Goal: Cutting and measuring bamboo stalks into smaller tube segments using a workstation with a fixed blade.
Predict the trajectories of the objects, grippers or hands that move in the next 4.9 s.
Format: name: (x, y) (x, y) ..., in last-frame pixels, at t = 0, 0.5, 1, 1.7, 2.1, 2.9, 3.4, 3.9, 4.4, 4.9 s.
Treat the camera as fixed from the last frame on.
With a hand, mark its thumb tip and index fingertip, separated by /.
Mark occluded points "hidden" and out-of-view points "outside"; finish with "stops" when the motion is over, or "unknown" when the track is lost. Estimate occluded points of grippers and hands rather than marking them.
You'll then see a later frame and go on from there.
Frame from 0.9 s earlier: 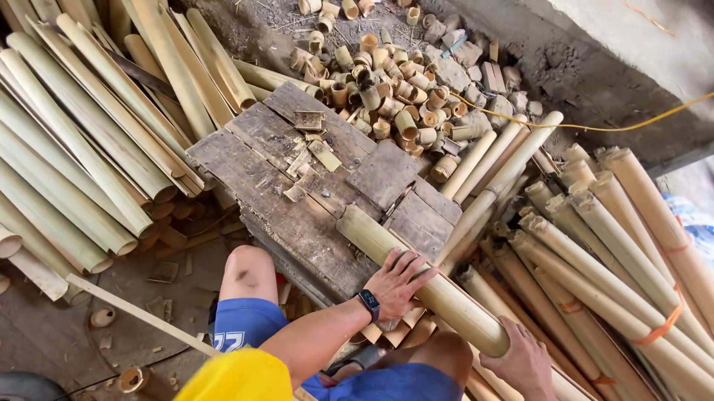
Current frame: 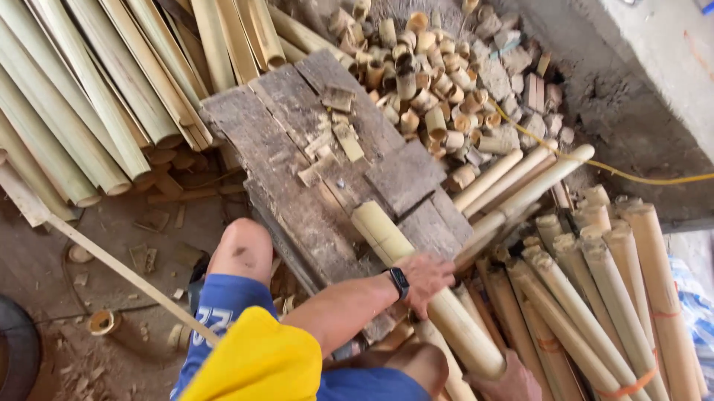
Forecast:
long split bamboo tube: (430, 292) (425, 290) (429, 293) (435, 297) (446, 327) (474, 366) (451, 307) (432, 256) (438, 298) (441, 303)
short bamboo end piece: hidden (363, 221) (340, 234) hidden hidden hidden hidden hidden hidden hidden
left hand: (424, 316)/(445, 282) (413, 317)/(430, 279) (343, 203)/(331, 202) (422, 247)/(412, 203) (375, 234)/(364, 211) (377, 236)/(375, 230) (503, 297)/(506, 260) (465, 276)/(455, 267) (426, 315)/(446, 281) (419, 305)/(454, 283)

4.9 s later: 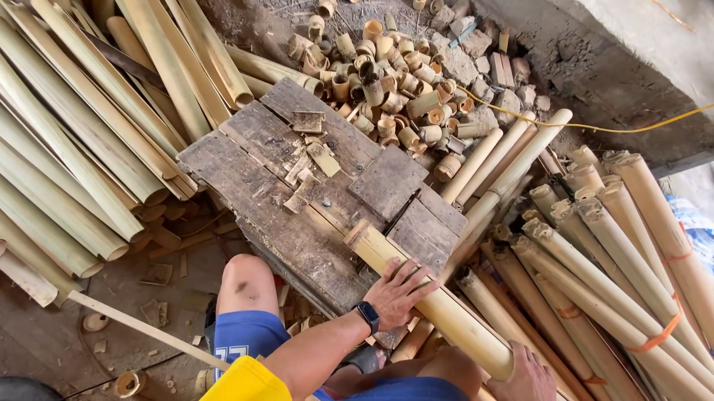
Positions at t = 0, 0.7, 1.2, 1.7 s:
left hand: (409, 309)/(437, 282) (425, 326)/(433, 290) (427, 331)/(434, 289) (419, 325)/(436, 281)
right hand: (492, 384)/(514, 342) (491, 387)/(522, 353) (490, 379)/(517, 345) (503, 367)/(522, 340)

